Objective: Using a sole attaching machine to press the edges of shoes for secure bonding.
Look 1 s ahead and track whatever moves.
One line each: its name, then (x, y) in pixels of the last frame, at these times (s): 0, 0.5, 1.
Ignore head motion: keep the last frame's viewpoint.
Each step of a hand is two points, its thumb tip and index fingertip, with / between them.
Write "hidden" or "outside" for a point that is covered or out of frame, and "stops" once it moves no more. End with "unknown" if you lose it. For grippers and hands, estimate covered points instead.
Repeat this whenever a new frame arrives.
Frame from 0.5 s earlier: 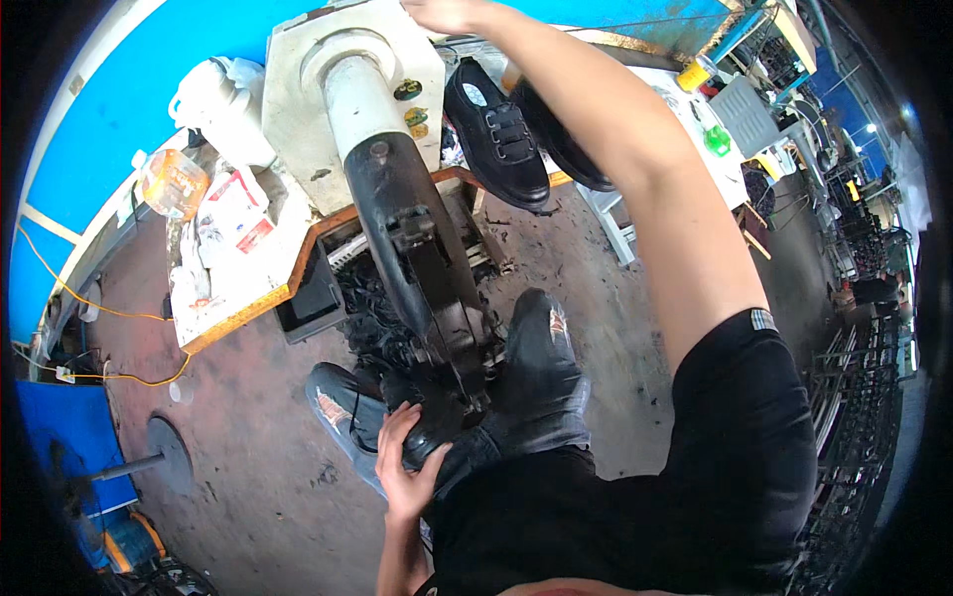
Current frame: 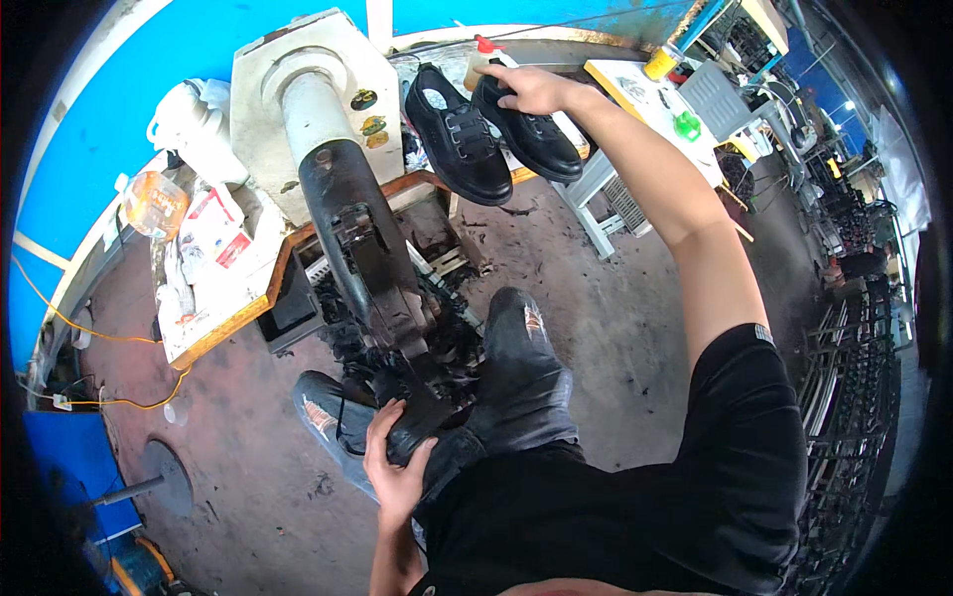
black shoe: (415, 425) (431, 429) (432, 477)
black shoe with straps: (459, 136) (457, 138) (481, 139)
black shoe with straps: (530, 131) (528, 132) (545, 150)
left hand: (430, 441)/(401, 412) (450, 444)/(430, 414) (460, 518)/(427, 481)
right hand: (504, 103)/(480, 70) (463, 132)/(466, 102) (492, 111)/(507, 106)

